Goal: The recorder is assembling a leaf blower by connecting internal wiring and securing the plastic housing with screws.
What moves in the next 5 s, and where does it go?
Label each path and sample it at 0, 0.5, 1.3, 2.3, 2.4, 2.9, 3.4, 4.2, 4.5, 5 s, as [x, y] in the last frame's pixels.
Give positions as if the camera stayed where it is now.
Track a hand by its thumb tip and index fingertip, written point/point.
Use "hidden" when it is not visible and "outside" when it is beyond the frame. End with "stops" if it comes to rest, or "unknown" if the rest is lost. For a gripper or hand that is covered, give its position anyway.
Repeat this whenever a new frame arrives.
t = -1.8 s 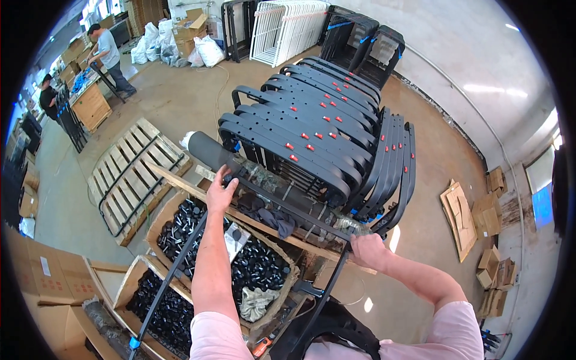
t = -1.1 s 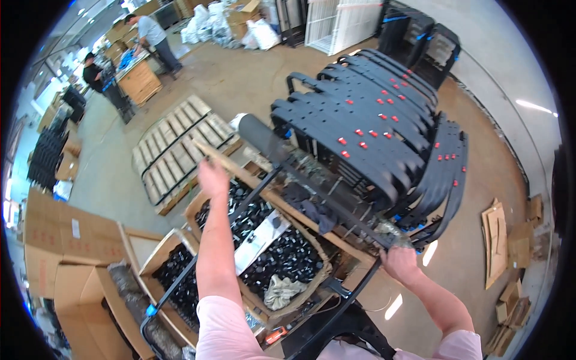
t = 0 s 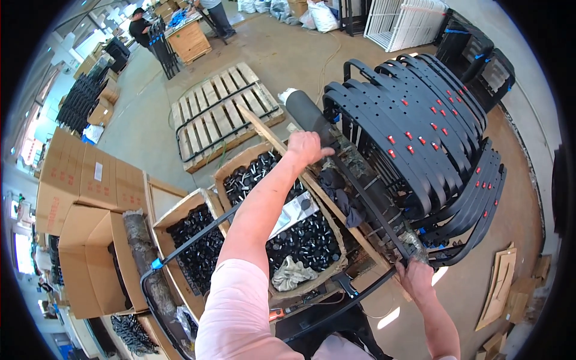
black tubular metal frame with blue clips: [284, 256] [270, 255] [275, 261] [274, 258] [276, 256] [269, 261] [241, 282] stops
black knob with threaded stud: hidden hidden hidden hidden hidden [242, 174] [223, 246] [245, 329] [256, 336] [277, 337]
black knob with threaded stud: hidden hidden hidden hidden hidden [245, 176] [232, 247] [215, 212] [214, 212] [208, 208]
left hand: [327, 150]/[312, 142] [251, 151]/[251, 148] [247, 194]/[248, 184] [250, 187]/[249, 180] [255, 191]/[253, 181] [243, 181]/[242, 175] [224, 248]/[226, 240] [248, 332]/[244, 321] [261, 339]/[255, 328] [280, 342]/[271, 331]
right hand: [399, 265]/[411, 266] [400, 264]/[410, 265] [405, 262]/[415, 264] [405, 259]/[416, 261] [406, 260]/[416, 263] [389, 239]/[399, 239] [230, 253]/[229, 238] [219, 215]/[213, 211] [210, 216]/[217, 208] [205, 215]/[214, 203]

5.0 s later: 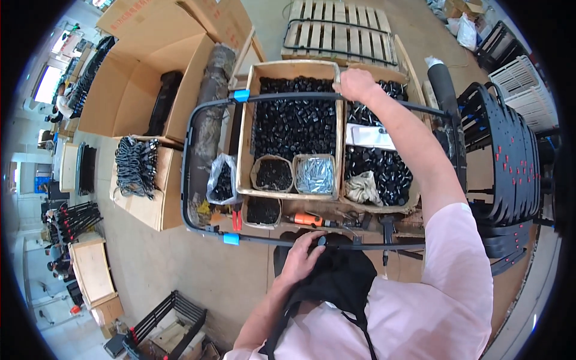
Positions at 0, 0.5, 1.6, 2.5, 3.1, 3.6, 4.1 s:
black knob with threaded stud: [321, 241] [334, 252] [344, 239] [347, 243] [344, 242] hidden hidden
left hand: [321, 248]/[320, 232] [335, 261]/[339, 247] [344, 249]/[345, 241] [343, 254]/[351, 240] [346, 249]/[347, 234] [350, 250]/[354, 241] [336, 251]/[339, 240]
right hand: [335, 88]/[347, 87] [332, 88]/[334, 85] [339, 89]/[351, 85] [356, 95]/[358, 87] [355, 89]/[355, 87] [350, 93]/[350, 91] [341, 90]/[341, 90]

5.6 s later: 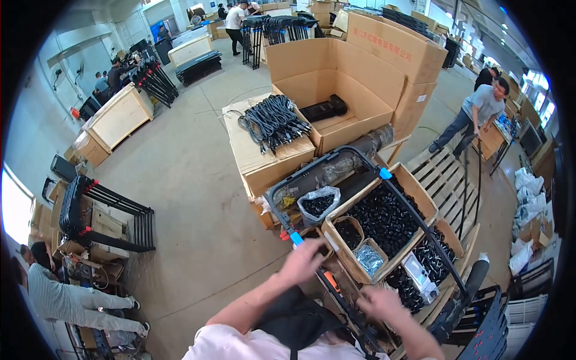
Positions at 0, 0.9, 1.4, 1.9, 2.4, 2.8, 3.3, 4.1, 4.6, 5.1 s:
black power cord with exposed wires: hidden [254, 131] [240, 120] [282, 141] [325, 222] [323, 218] [332, 223] [343, 266] [332, 264] [319, 313]
left hand: [321, 257]/[326, 242] [258, 130]/[253, 137] [236, 116]/[239, 114] [279, 154]/[281, 154] [307, 229]/[309, 230] [305, 226]/[311, 228] [317, 229]/[323, 230] [321, 268]/[309, 274] [312, 270]/[306, 274] [311, 281]/[325, 250]
right hand: [364, 301]/[368, 293] [363, 333]/[371, 332] [367, 332]/[373, 332] [361, 333]/[365, 329] [356, 335]/[364, 332] [349, 322]/[361, 322] [359, 253]/[353, 250] [436, 265]/[431, 258] [436, 258]/[433, 246] [342, 314]/[337, 295]

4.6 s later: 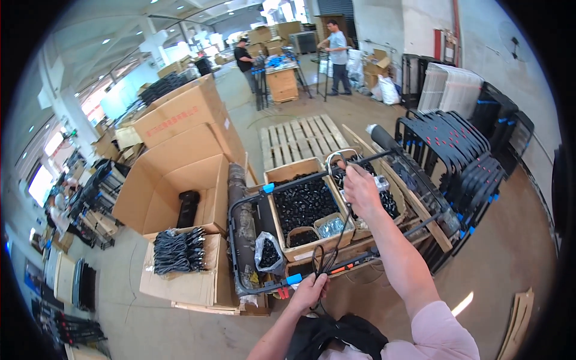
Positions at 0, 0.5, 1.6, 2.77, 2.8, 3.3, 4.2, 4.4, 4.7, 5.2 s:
black power cord with exposed wires: [328, 254] [366, 265] [361, 284] [345, 288] [345, 288] [331, 305] [289, 307] [290, 307] [285, 309] [281, 310]
left hand: [327, 274]/[328, 281] [337, 266]/[315, 248] [333, 270]/[333, 262] [337, 294]/[340, 287] [338, 295]/[340, 287] [313, 297]/[317, 293] [273, 296]/[278, 296] stops
right hand: [353, 168]/[344, 168] [372, 246]/[355, 247] [368, 285]/[362, 281] [358, 288]/[353, 286] [358, 289]/[352, 286] [345, 303]/[341, 301] [299, 310]/[298, 310] [300, 311]/[298, 312] [294, 312]/[291, 312] [289, 312]/[288, 313]

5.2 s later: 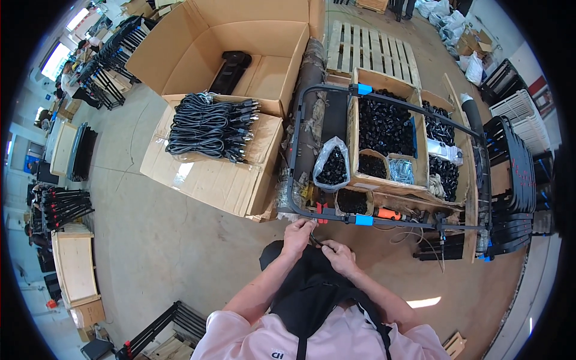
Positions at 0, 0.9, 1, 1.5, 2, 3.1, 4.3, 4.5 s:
black power cord with exposed wires: [316, 240] [318, 237] [315, 232] [315, 234] [313, 215] [313, 202] stops
small black plastic cord clip: hidden hidden hidden hidden hidden hidden [338, 165] [345, 181]
left hand: [313, 221]/[317, 224] [317, 256]/[317, 259] [312, 254]/[312, 258] [307, 257]/[312, 259] [308, 235]/[310, 235] [315, 223]/[321, 226] [317, 217]/[323, 219] [316, 217]/[321, 220]
right hand: [325, 247]/[320, 246] [325, 228]/[324, 226] [330, 209]/[331, 208] [316, 196]/[317, 204] [332, 156]/[327, 167] [304, 171]/[309, 176] [343, 169]/[339, 168] [347, 189]/[345, 179]

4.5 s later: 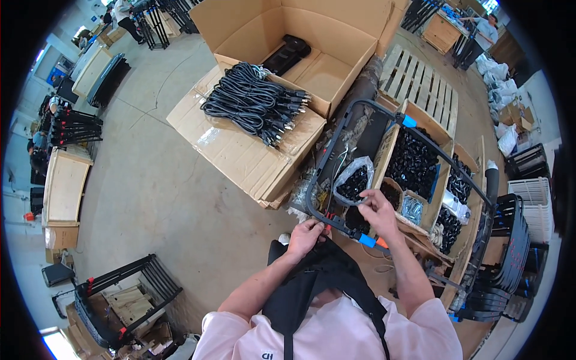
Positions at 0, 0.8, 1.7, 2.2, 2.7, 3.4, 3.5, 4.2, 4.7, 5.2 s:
black power cord with exposed wires: [328, 211] [324, 222] [314, 228] [313, 230] [313, 229] [313, 229] [315, 229] [314, 228] [311, 222] [328, 199]
small black plastic cord clip: [362, 201] [321, 227] [314, 226] [311, 231] [314, 227] [309, 232] [310, 233] [315, 232] [316, 231] [325, 225]
red-handled pliers: [329, 217] [329, 217] [329, 217] [329, 217] [330, 216] [332, 216] [333, 218] [322, 253] stops
left hand: [322, 224]/[325, 228] [321, 222]/[320, 227] [315, 232]/[316, 231] [313, 233]/[317, 234] [312, 234]/[316, 235] [306, 235]/[307, 239] [306, 236]/[307, 240] [312, 232]/[315, 237] [308, 229]/[309, 234] [319, 216]/[312, 215]
right hand: [361, 209]/[362, 198] [324, 225]/[321, 222] [322, 232]/[320, 226] [319, 233]/[316, 228] [318, 234]/[315, 228] [320, 220]/[333, 217] [321, 217]/[330, 218] [316, 265]/[329, 247] [316, 268]/[328, 244] [310, 264]/[331, 244]

